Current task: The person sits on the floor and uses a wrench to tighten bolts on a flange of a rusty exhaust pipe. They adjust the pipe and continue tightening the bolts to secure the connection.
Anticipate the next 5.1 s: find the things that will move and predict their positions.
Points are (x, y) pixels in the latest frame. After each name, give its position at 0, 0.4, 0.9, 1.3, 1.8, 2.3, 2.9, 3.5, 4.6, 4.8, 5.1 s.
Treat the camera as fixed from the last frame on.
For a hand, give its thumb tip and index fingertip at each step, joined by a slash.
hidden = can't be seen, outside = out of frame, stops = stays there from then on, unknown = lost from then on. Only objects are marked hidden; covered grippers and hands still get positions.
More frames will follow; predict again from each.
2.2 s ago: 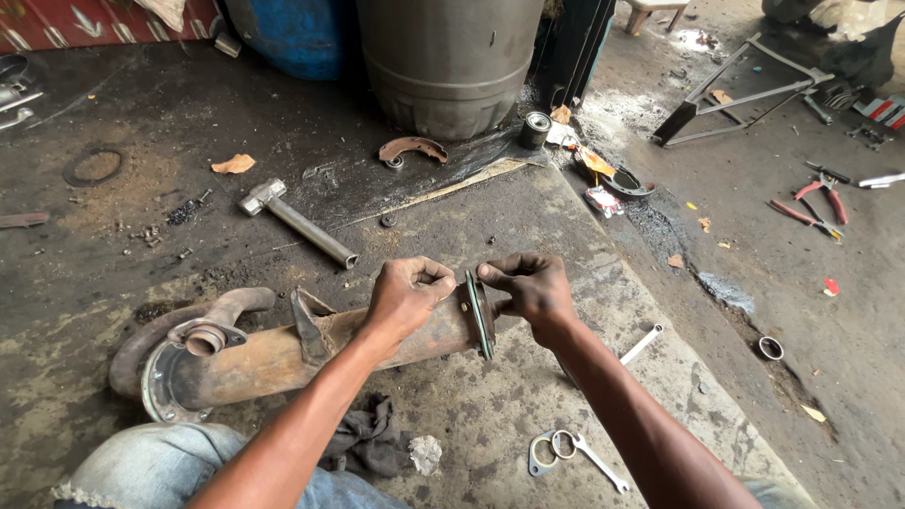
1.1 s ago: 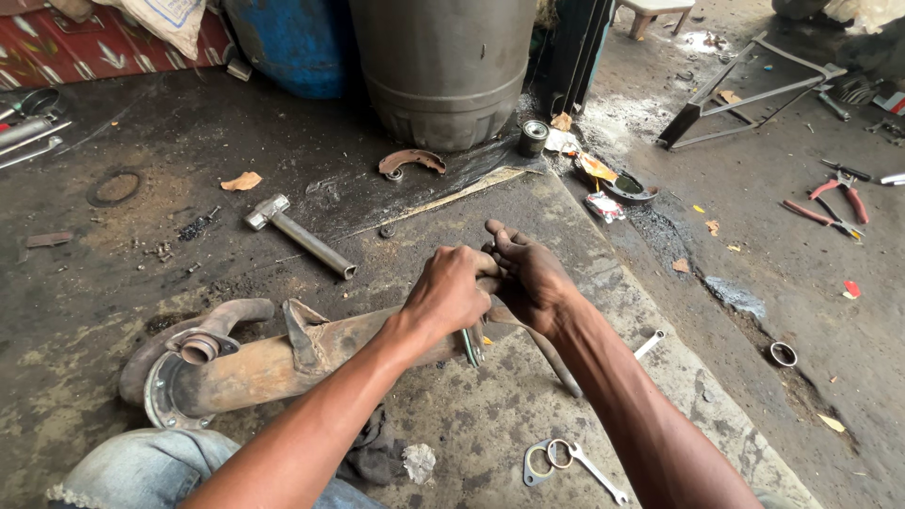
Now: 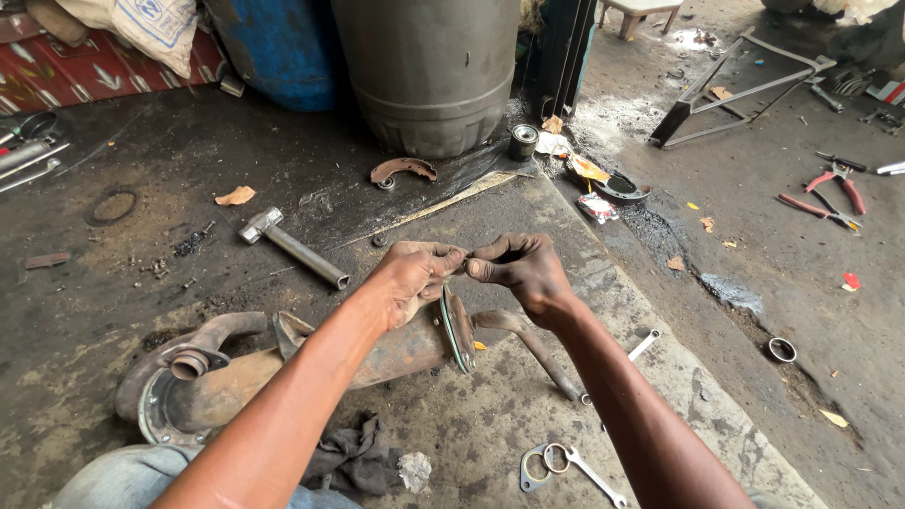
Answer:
small bolt: (464, 263) (462, 269) (443, 284) (449, 285) hidden hidden hidden hidden hidden hidden hidden
left hand: (459, 255)/(465, 259) (467, 268)/(468, 267) (430, 295)/(435, 290) (429, 293)/(433, 286) (428, 294)/(436, 283) (424, 292)/(433, 279) (425, 298)/(431, 284) (433, 299)/(441, 277) (427, 300)/(422, 271) (432, 296)/(424, 270) (431, 296)/(422, 281)
right hand: (472, 266)/(476, 263) (465, 282)/(470, 270) (455, 289)/(452, 280) (455, 287)/(452, 280) (476, 293)/(456, 288) (482, 305)/(445, 282) (482, 306)/(451, 268) (473, 302)/(450, 279) (469, 309)/(451, 290) (469, 310)/(451, 291) (461, 298)/(453, 289)

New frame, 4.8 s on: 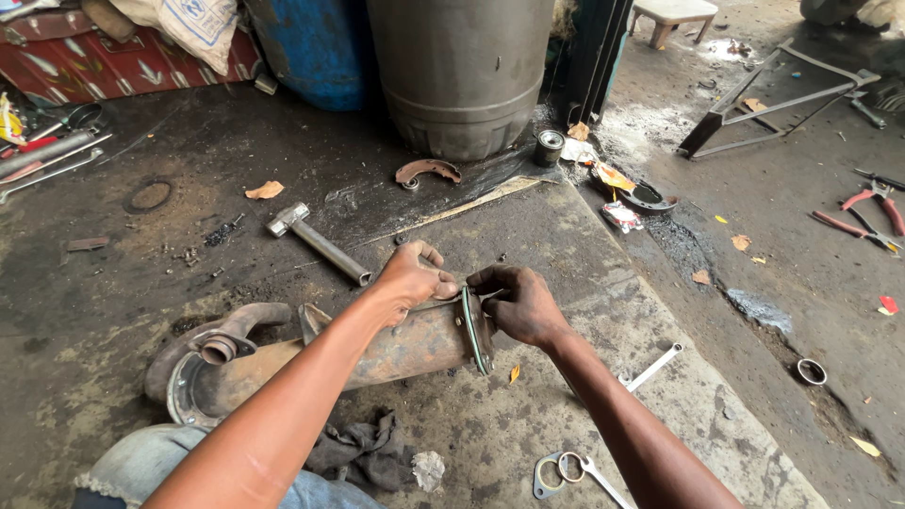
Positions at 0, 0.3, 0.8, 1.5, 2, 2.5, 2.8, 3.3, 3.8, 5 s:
right hand: (488, 305)/(470, 287) (480, 293)/(472, 285) (475, 281)/(476, 285) stops

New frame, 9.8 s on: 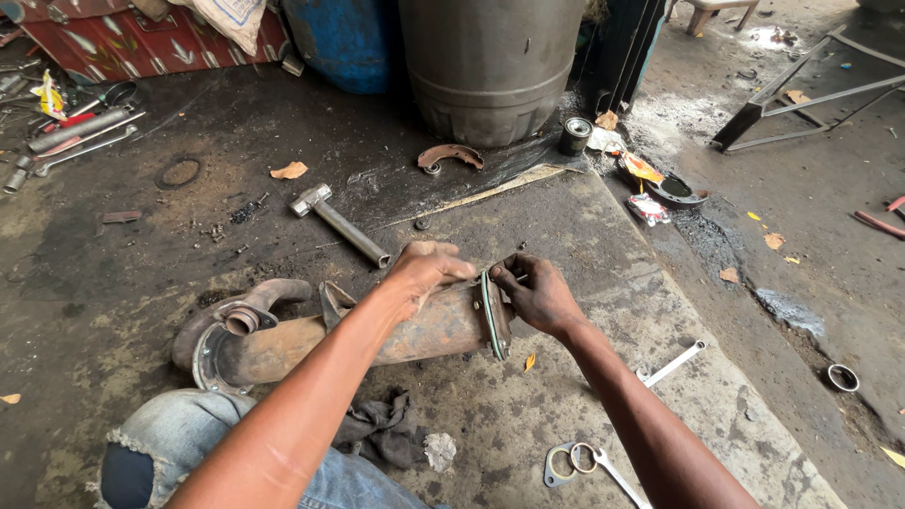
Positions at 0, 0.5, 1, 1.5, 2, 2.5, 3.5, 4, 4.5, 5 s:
left hand: (474, 275)/(463, 253) (472, 281)/(457, 259) (470, 283)/(469, 258) (470, 280)/(474, 268) (471, 283)/(473, 262) (472, 278)/(475, 266) (472, 283)/(470, 255) stops

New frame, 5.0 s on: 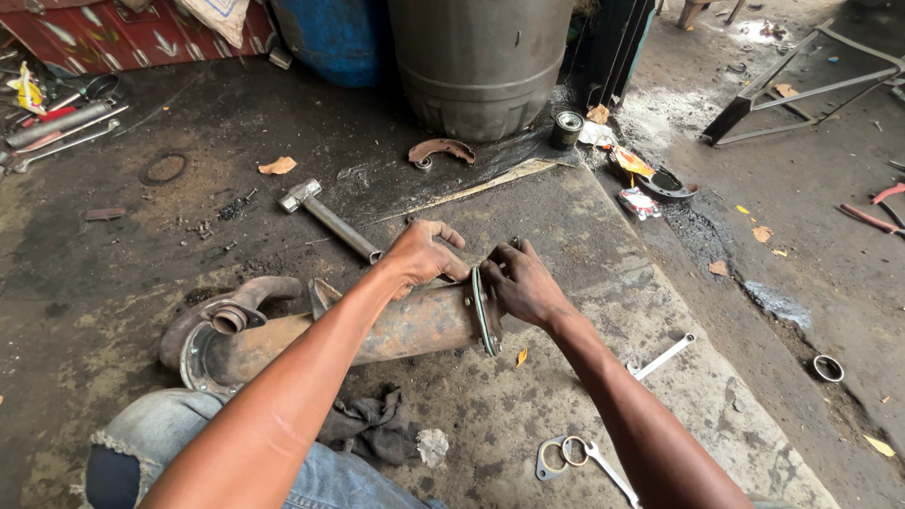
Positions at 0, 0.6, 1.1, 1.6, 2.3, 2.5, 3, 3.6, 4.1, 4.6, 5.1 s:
left hand: (462, 274)/(462, 248) (463, 275)/(463, 251) (465, 311)/(464, 307) (459, 310)/(471, 311) (462, 313)/(465, 308) (466, 314)/(469, 299) (457, 309)/(461, 303) (449, 304)/(457, 306) (465, 311)/(465, 301) (461, 307)/(461, 302) (461, 319)/(454, 308)
right hand: (485, 261)/(490, 264) (485, 262)/(489, 264) (493, 303)/(496, 293) (496, 299)/(502, 295) (490, 296)/(502, 292) stops

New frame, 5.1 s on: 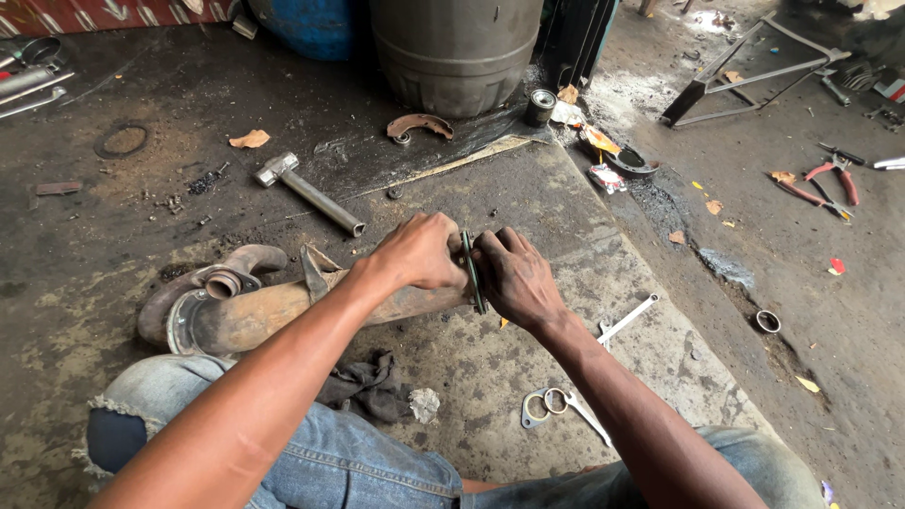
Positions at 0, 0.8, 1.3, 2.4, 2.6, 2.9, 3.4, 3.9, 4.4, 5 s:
left hand: (447, 277)/(441, 267) (445, 268)/(451, 260) (443, 270)/(450, 273) (458, 270)/(458, 264) (450, 272)/(455, 262) (458, 268)/(459, 261) (458, 270)/(455, 265) (448, 264)/(446, 273) (447, 269)/(450, 264) (426, 331)/(425, 242)
right hand: (475, 257)/(484, 250) (477, 256)/(484, 251) (477, 255)/(484, 250) (482, 262)/(486, 249) (484, 264)/(485, 251) (483, 269)/(480, 250) (485, 269)/(480, 250) (488, 269)/(485, 255) (486, 272)/(481, 254) (517, 315)/(550, 306)

